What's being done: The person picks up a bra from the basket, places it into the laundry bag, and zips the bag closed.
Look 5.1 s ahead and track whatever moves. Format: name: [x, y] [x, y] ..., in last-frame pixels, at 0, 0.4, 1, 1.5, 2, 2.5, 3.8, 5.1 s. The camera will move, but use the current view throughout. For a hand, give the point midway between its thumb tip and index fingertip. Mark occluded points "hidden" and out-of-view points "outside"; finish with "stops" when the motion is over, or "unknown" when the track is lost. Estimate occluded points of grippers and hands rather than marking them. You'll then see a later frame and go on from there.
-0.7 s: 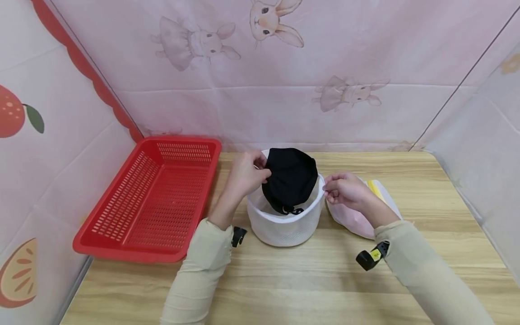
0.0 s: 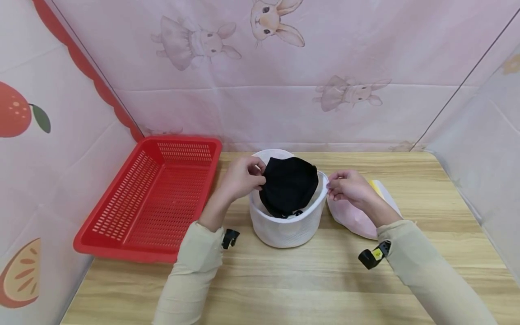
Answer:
black bra: [289, 186] [290, 194] [289, 197] [289, 200] [291, 199] [299, 201] [299, 201] [293, 203]
left hand: [261, 176] [266, 184] [272, 187] [275, 193] [278, 188] [261, 182] [260, 184] [272, 183]
right hand: [323, 185] [323, 183] [322, 184] [321, 185] [321, 185] [324, 187] [330, 191] [296, 192]

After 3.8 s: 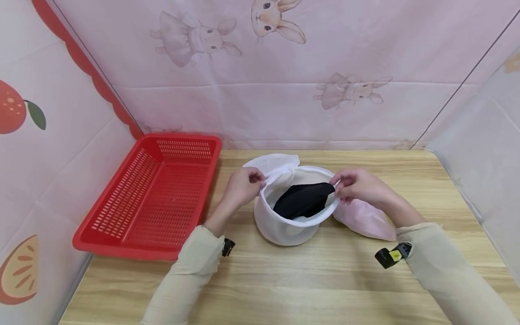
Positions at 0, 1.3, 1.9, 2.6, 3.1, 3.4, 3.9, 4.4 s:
left hand: [261, 182] [273, 182] [277, 178] [279, 180] [278, 182] [277, 184] stops
right hand: [331, 189] [297, 190] [290, 190] [283, 185] [285, 179] [287, 178] [300, 176] [297, 182]

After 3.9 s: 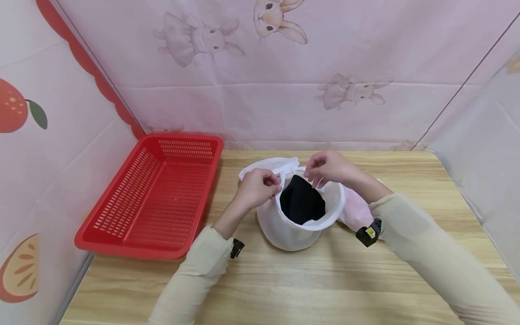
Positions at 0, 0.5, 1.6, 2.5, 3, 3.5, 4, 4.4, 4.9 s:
left hand: [276, 187] [277, 186] [277, 187] [270, 188] [268, 188] [268, 188] [259, 181] [245, 178] [239, 180]
right hand: [302, 176] [299, 182] [289, 181] [333, 179] [339, 192] [339, 195] stops

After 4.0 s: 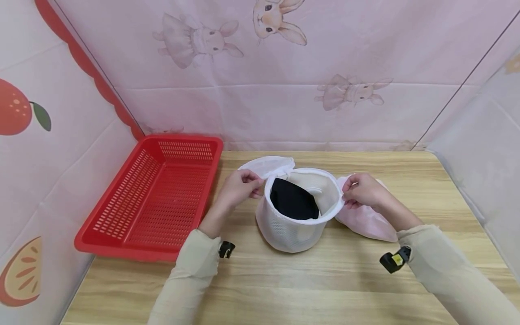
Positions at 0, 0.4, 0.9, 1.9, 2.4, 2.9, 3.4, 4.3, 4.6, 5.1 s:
left hand: [259, 182] [245, 179] [238, 181] [239, 181] [239, 175] [238, 165] [240, 158] [249, 147] [254, 148] [258, 159]

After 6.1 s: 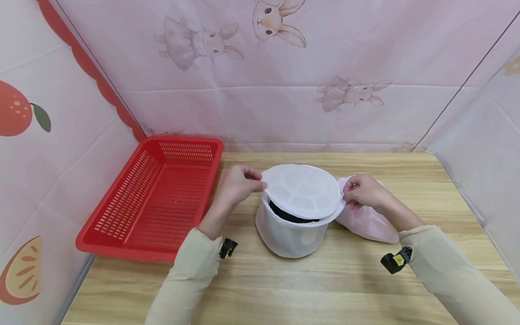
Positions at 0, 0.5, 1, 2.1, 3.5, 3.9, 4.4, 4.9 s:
white mesh laundry bag: [297, 210] [298, 210] [298, 210] [301, 207] [306, 222] stops
left hand: [260, 182] [261, 188] [261, 191] [261, 187] [268, 192] stops
right hand: [341, 198] [341, 198] [341, 198] [344, 191] [326, 187] stops

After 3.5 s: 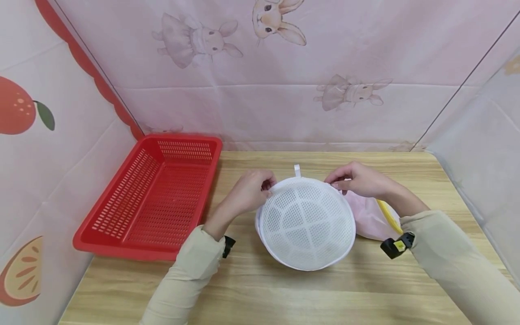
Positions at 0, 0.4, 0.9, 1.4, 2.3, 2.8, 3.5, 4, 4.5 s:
left hand: [267, 192] [266, 192] [266, 192] [266, 194] [266, 194] [265, 196] [275, 191] [280, 190] [284, 185]
right hand: [325, 187] [327, 188] [326, 189] [325, 190] [327, 190] [323, 187] [324, 185] [326, 181] [320, 177]

